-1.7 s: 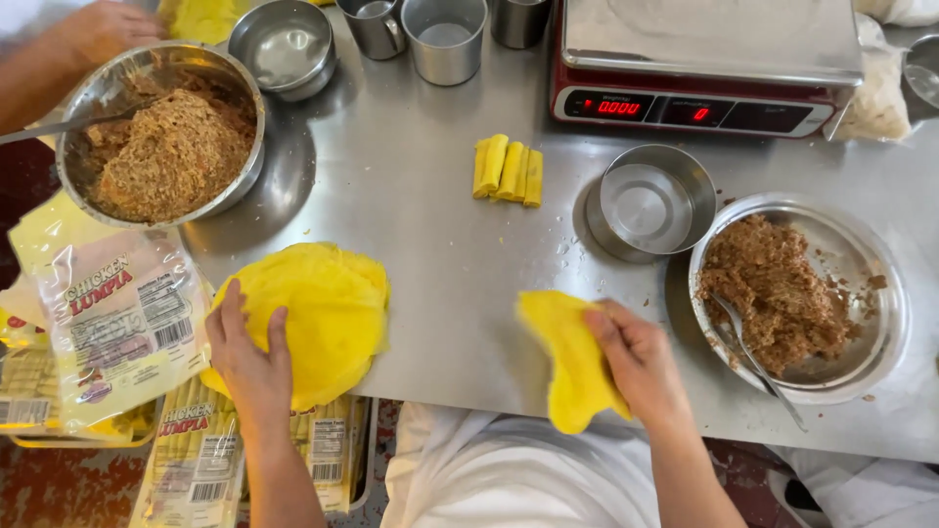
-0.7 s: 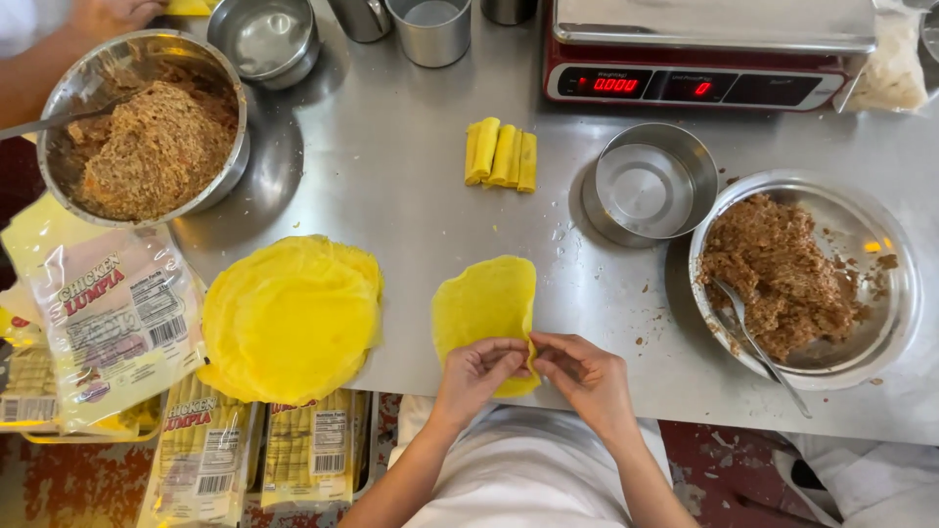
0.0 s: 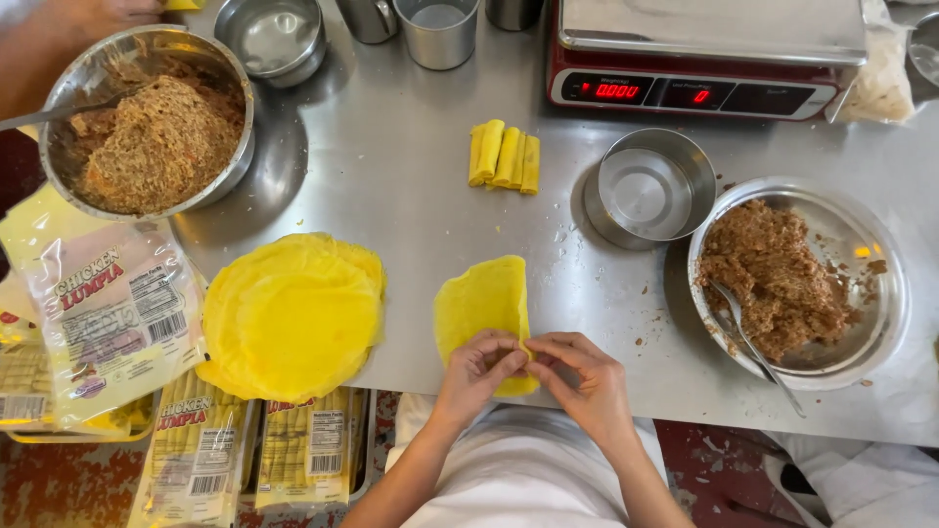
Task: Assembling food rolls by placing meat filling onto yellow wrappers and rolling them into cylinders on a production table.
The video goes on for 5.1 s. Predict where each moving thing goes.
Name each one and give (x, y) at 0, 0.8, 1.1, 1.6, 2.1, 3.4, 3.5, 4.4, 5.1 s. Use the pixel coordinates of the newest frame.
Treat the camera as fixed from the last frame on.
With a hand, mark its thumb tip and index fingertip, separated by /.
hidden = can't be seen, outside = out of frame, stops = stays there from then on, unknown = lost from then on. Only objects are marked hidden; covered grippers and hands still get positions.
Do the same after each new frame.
yellow lumpia wrapper: (483, 315) (527, 303) (504, 316) (497, 307) (496, 311) (514, 338) (514, 339) (506, 335) (503, 342)
left hand: (523, 357)/(528, 353) (486, 331)/(495, 330) (445, 366)/(445, 356) (563, 366)/(547, 338) (534, 358)/(532, 338) (549, 395)/(568, 386) (548, 398)/(567, 388) (553, 373)/(554, 364) (531, 358)/(536, 362)
right hand: (533, 368)/(527, 343) (575, 340)/(532, 370) (608, 328)/(560, 327) (559, 348)/(556, 340) (547, 354)/(540, 348) (604, 336)/(583, 323) (593, 347)/(584, 326) (563, 364)/(565, 343) (555, 355)/(550, 348)

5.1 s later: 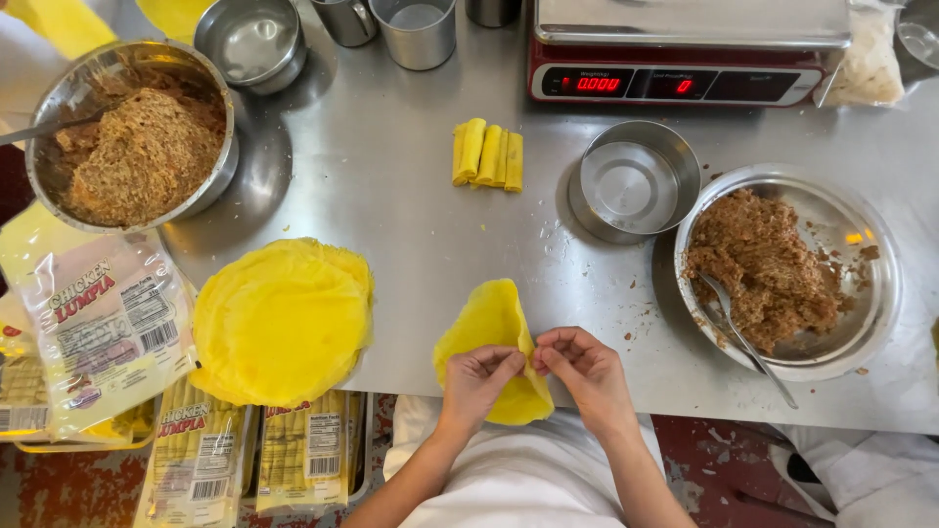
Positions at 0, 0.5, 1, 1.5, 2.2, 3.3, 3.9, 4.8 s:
yellow lumpia wrapper: (491, 340) (494, 339) (496, 346) (494, 342) (495, 339) (490, 339) (497, 343) (531, 363)
left hand: (520, 355)/(526, 359) (531, 361)/(520, 334) (529, 342)/(521, 318) (528, 368)/(531, 371) (537, 364)/(540, 372) (537, 359)/(540, 369) (522, 352)/(520, 330) (496, 352)/(504, 327)
right hand: (543, 352)/(538, 345) (556, 357)/(540, 344) (564, 351)/(546, 337) (565, 350)/(548, 343) (561, 360)/(547, 351) (550, 365)/(550, 350) (539, 353)/(542, 330) (571, 349)/(549, 305)

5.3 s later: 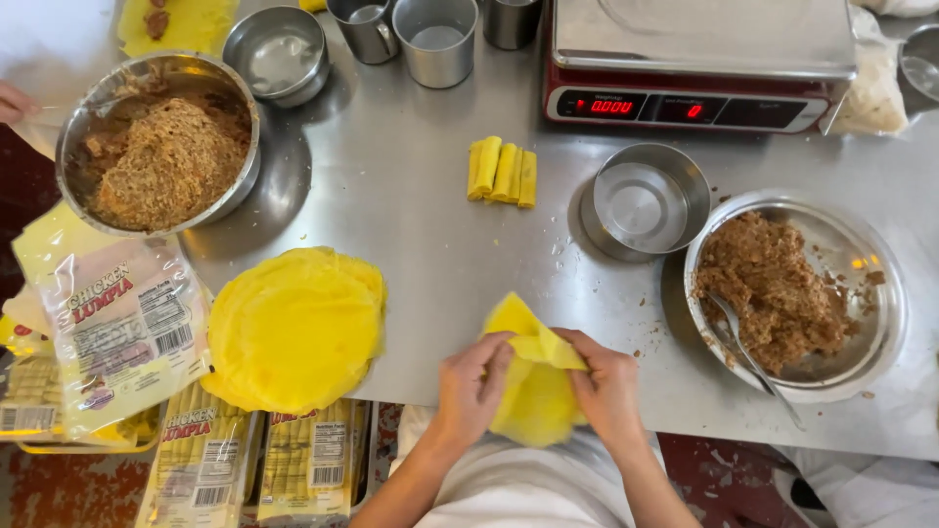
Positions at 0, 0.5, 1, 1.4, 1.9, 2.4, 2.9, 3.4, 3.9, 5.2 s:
yellow lumpia wrapper: (538, 370) (543, 365) (608, 332) (580, 390) (529, 332) (525, 356) (540, 359) stops
yellow lumpia wrapper: hidden (515, 367) (453, 344) (298, 330) stops
metal fork: (751, 361) (751, 361) (751, 361) (751, 361) (751, 361) (751, 361) (751, 361) (792, 345) (771, 362) (763, 363)
left hand: (504, 346)/(515, 345) (513, 349)/(517, 340) (406, 324)/(387, 359) (495, 387)/(457, 300) (518, 369)/(520, 353) (523, 379)/(503, 321) (518, 387)/(502, 326) (518, 388)/(503, 328) (518, 387)/(503, 328) (522, 425)/(522, 409)
right hand: (572, 361)/(554, 329) (566, 341)/(554, 340) (690, 302)/(682, 339) (611, 379)/(562, 356) (612, 226)/(625, 210) (519, 344)/(535, 291) (674, 363)/(688, 342) (830, 401)/(798, 350) (799, 404)/(777, 370) (806, 416)/(776, 378)

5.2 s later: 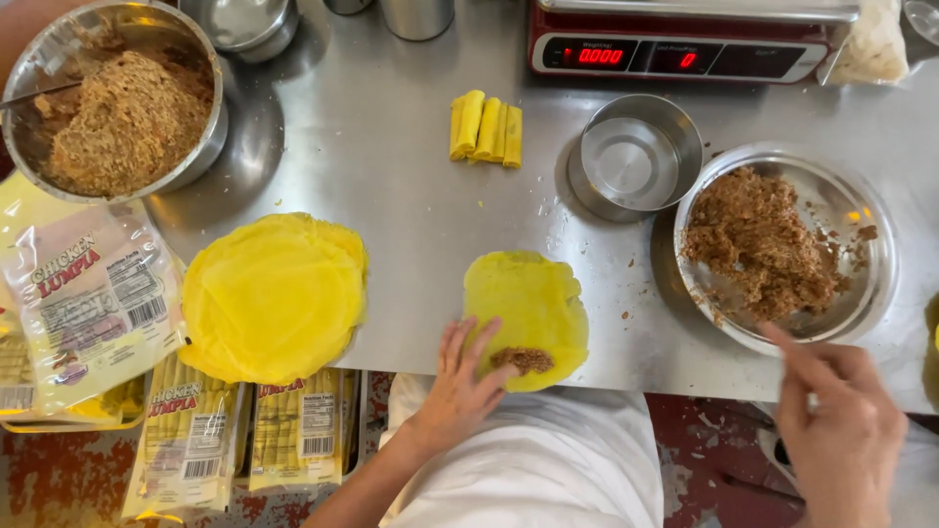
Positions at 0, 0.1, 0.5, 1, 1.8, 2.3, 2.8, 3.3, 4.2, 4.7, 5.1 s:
yellow lumpia wrapper: (525, 320) (525, 320) (527, 304) (521, 298) (519, 318) (529, 320) (516, 314) (511, 313) (508, 298) (505, 285) (509, 293)
metal fork: (751, 315) (767, 304) (749, 315) stops
left hand: (509, 387)/(508, 371) (516, 386)/(512, 384) (520, 342)/(517, 335) (487, 328)/(491, 324) (464, 356)/(488, 353) (509, 364)/(522, 354) (503, 368)/(511, 354) (502, 355)/(508, 328) (500, 303)/(493, 295) (491, 298)/(498, 278) (488, 305)/(489, 292)
right hand: (792, 369)/(764, 331) (814, 358)/(792, 323) (621, 353)/(617, 338) (552, 327)/(547, 327) (560, 366)/(551, 357) (573, 366)/(565, 349) (536, 361)/(527, 349) (538, 361)/(516, 345) (535, 312)/(522, 302) (532, 292)/(522, 276) (531, 297)/(528, 290)

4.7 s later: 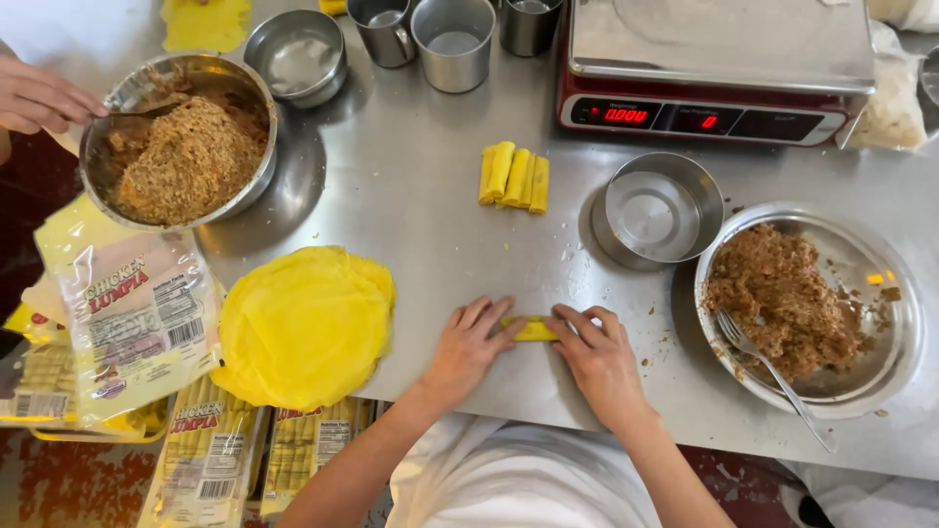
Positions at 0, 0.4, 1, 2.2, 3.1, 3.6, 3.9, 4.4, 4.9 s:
yellow lumpia wrapper: (531, 329) (536, 336) (530, 287) (519, 174) stops
yellow lumpia wrapper: (307, 326) (307, 326) (307, 326) (307, 326) (316, 334) (463, 346) (539, 395) (540, 333) (549, 333)
left hand: (516, 339)/(524, 320) (513, 346)/(514, 333) (519, 299)/(518, 291) (401, 315)/(359, 283) (259, 341)/(259, 330) (408, 323)/(419, 314) (493, 351)/(494, 349) (560, 387)/(563, 362) (522, 364)/(499, 307)
right hand: (557, 336)/(548, 319) (555, 341)/(553, 333) (558, 316)/(556, 293) (559, 328)/(554, 307) (561, 334)/(555, 310) (520, 344)/(516, 301) (578, 377)/(588, 367) (613, 244)/(632, 235) (499, 333)/(510, 277)

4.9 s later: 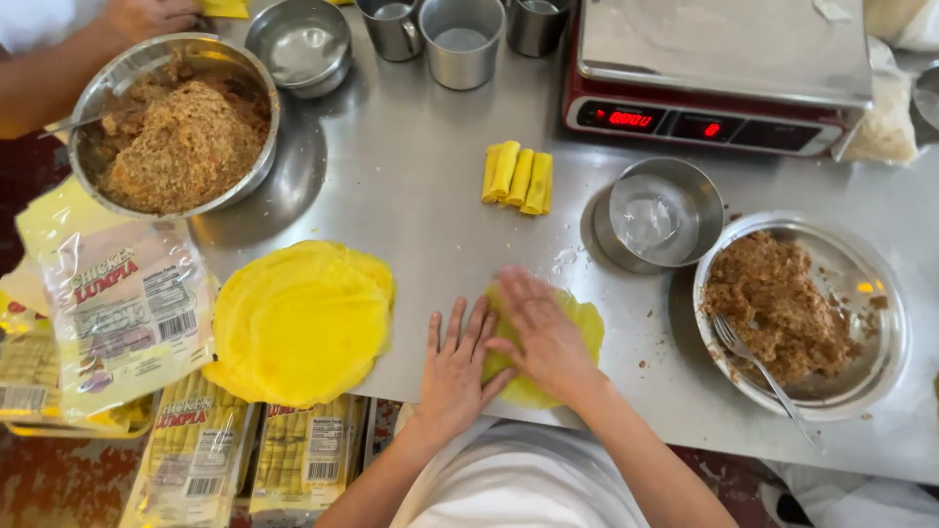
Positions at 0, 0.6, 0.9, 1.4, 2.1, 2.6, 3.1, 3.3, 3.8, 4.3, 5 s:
yellow lumpia wrapper: (543, 342) (535, 350) (536, 351) (539, 353) (537, 353) (538, 352) (541, 334) (539, 329) (537, 321) (531, 359) (531, 351)
metal fork: (763, 373) (756, 370) (771, 372) (759, 387) (565, 395) (793, 365) (769, 390) stops
left hand: (516, 372)/(495, 314) (503, 375)/(481, 315) (501, 371)/(480, 316) (495, 369)/(482, 323) (487, 391)/(477, 380) (518, 415)/(504, 418) (521, 359)/(514, 362) (519, 357)/(515, 351) (512, 348)/(511, 343) (463, 390)/(479, 384) (518, 403)/(531, 387)
right hand: (494, 341)/(507, 285) (780, 407)/(774, 391) (813, 431)/(791, 403) (778, 418)/(764, 397) (612, 405)/(587, 391) (817, 432)/(803, 385) (581, 400)/(584, 408) (534, 379)/(530, 363) (559, 355)/(558, 349) (574, 406)/(560, 391) (551, 397)/(548, 373)

